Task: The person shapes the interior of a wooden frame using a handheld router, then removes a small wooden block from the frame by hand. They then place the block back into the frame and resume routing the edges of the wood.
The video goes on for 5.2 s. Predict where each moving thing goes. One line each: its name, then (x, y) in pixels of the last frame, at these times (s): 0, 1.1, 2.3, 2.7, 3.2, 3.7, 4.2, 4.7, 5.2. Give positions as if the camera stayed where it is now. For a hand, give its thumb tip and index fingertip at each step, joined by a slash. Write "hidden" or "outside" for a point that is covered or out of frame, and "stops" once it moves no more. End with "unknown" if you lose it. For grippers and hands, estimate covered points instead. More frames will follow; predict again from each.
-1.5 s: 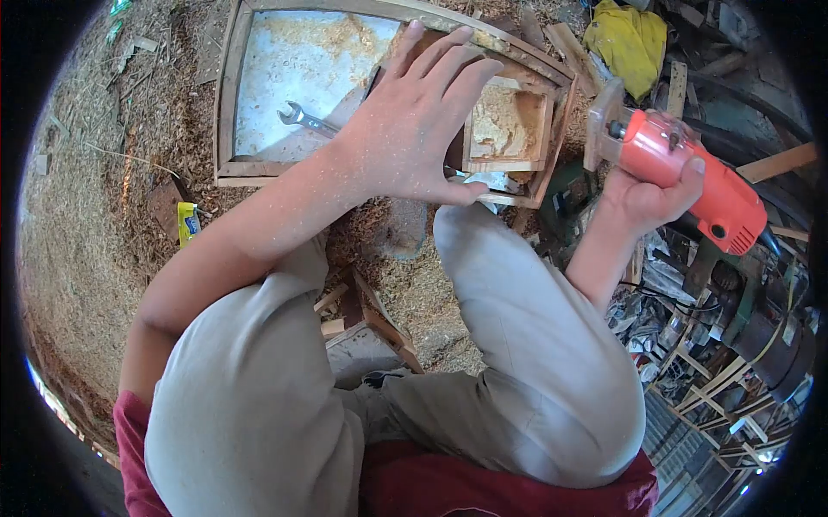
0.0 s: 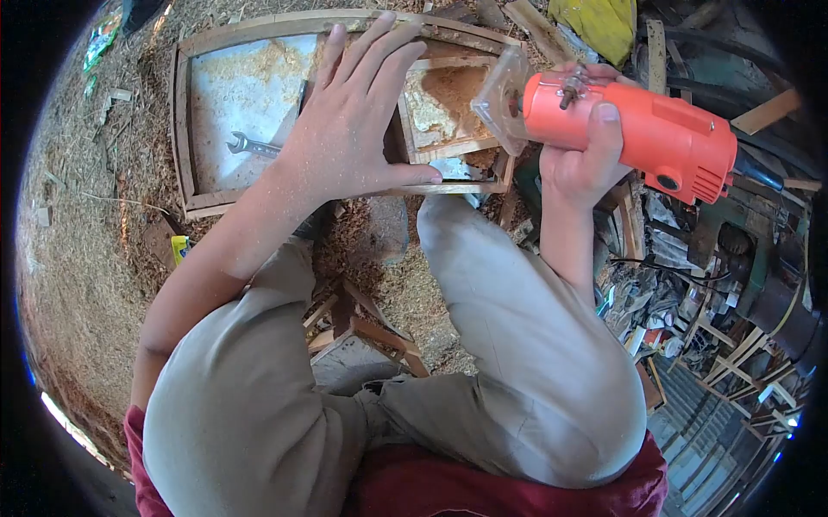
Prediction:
orange handheld router: (615, 125) (577, 112) (572, 97) (572, 107) (575, 112) (580, 125) (665, 153) (641, 146) (596, 122)
small wooden tray frame: (420, 106) (400, 114) (404, 112) (404, 112) (407, 110) (410, 95) (427, 79) (414, 96) (415, 100)
left hand: (436, 166)/(426, 40) (417, 149)/(394, 52) (417, 146)/(395, 51) (418, 147)/(393, 49) (418, 145)/(393, 53) (422, 144)/(387, 56) (423, 136)/(445, 32) (430, 158)/(425, 27) (433, 140)/(415, 32)
right hand: (598, 102)/(619, 79) (543, 85)/(586, 56) (535, 65)/(580, 42) (535, 77)/(583, 48) (539, 86)/(581, 56) (550, 101)/(585, 74) (664, 131)/(683, 104) (636, 130)/(657, 103) (564, 98)/(606, 65)

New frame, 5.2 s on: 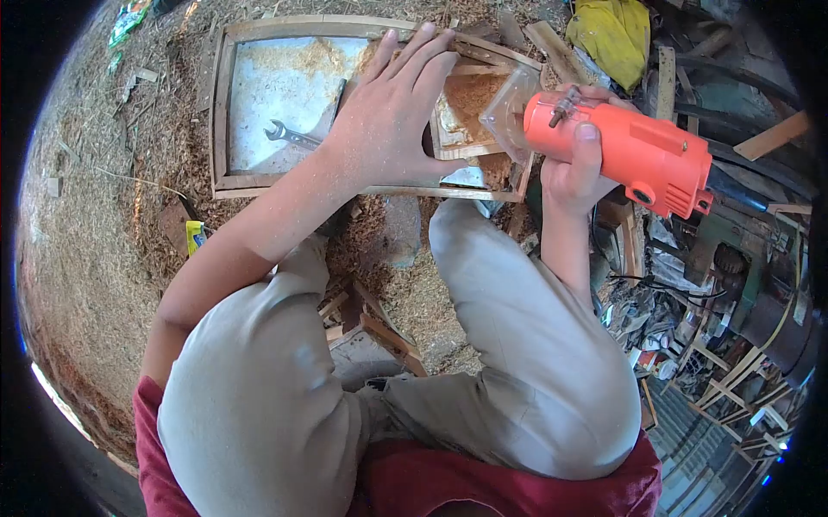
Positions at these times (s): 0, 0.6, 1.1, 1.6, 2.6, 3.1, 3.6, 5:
orange handheld router: (605, 145) (592, 140) (592, 135) (591, 129) (590, 142) (591, 145) (629, 156) (641, 176)
left hand: (459, 151)/(453, 51) (466, 149)/(439, 51) (458, 145)/(439, 51) (464, 155)/(441, 58) (461, 151)/(437, 56) (463, 155)/(436, 59) (461, 155)/(438, 59) (464, 160)/(467, 46)
right hand: (580, 122)/(617, 94) (562, 119)/(604, 89) (569, 112)/(610, 87) (565, 106)/(598, 79) (566, 121)/(595, 97) (563, 125)/(633, 102) (619, 136)/(655, 110) (633, 157)/(658, 137)

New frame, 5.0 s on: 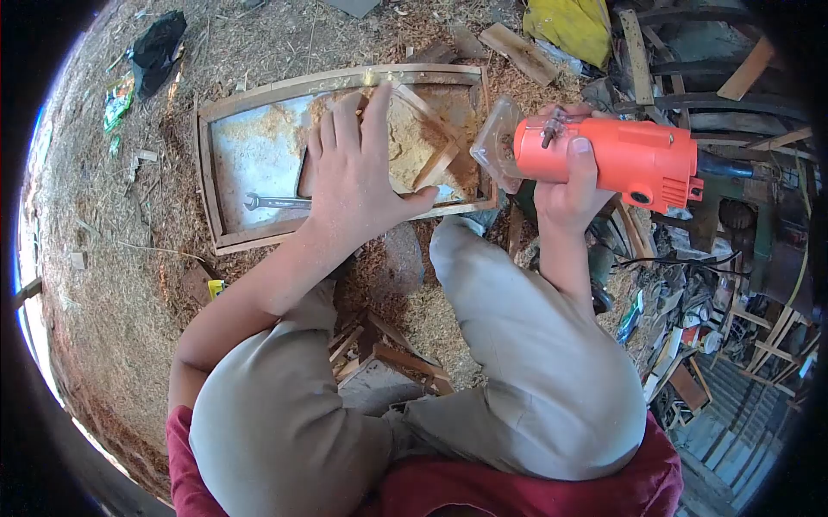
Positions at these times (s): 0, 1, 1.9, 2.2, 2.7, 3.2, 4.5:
orange handheld router: (593, 155) (522, 150) (504, 158) stops
small wooden tray frame: (391, 145) (387, 144) (372, 159) stops
left hand: (420, 187)/(385, 86) (405, 200)/(375, 83) (406, 195)/(350, 98) stops
right hand: (573, 139)/(603, 108) (474, 145)/(514, 97) (476, 156)/(507, 101) (471, 155)/(504, 102) (479, 155)/(522, 98) (478, 150)/(509, 97) (476, 155)/(506, 101)

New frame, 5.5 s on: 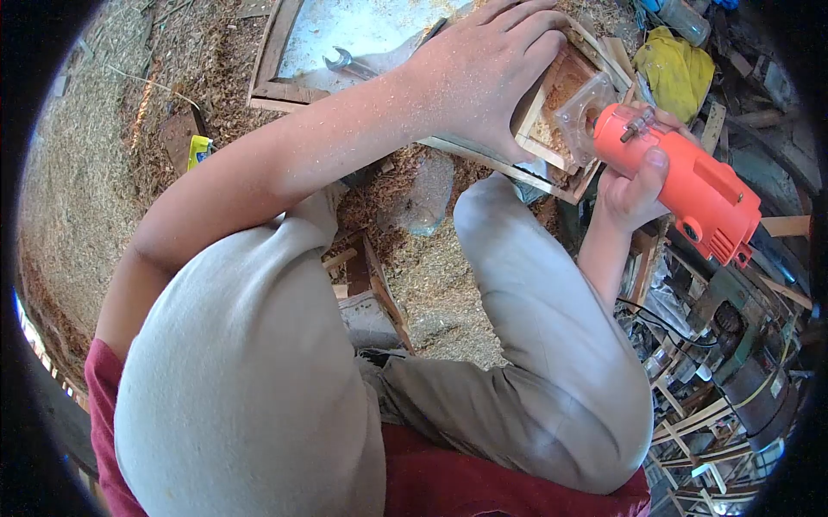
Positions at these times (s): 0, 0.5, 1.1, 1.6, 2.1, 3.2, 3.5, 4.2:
right hand: (654, 151)/(685, 128) (655, 158)/(685, 133) (648, 158)/(689, 141) (648, 146)/(702, 134) (651, 136)/(693, 123) (653, 146)/(692, 134) (654, 153)/(685, 135) (653, 154)/(683, 136)

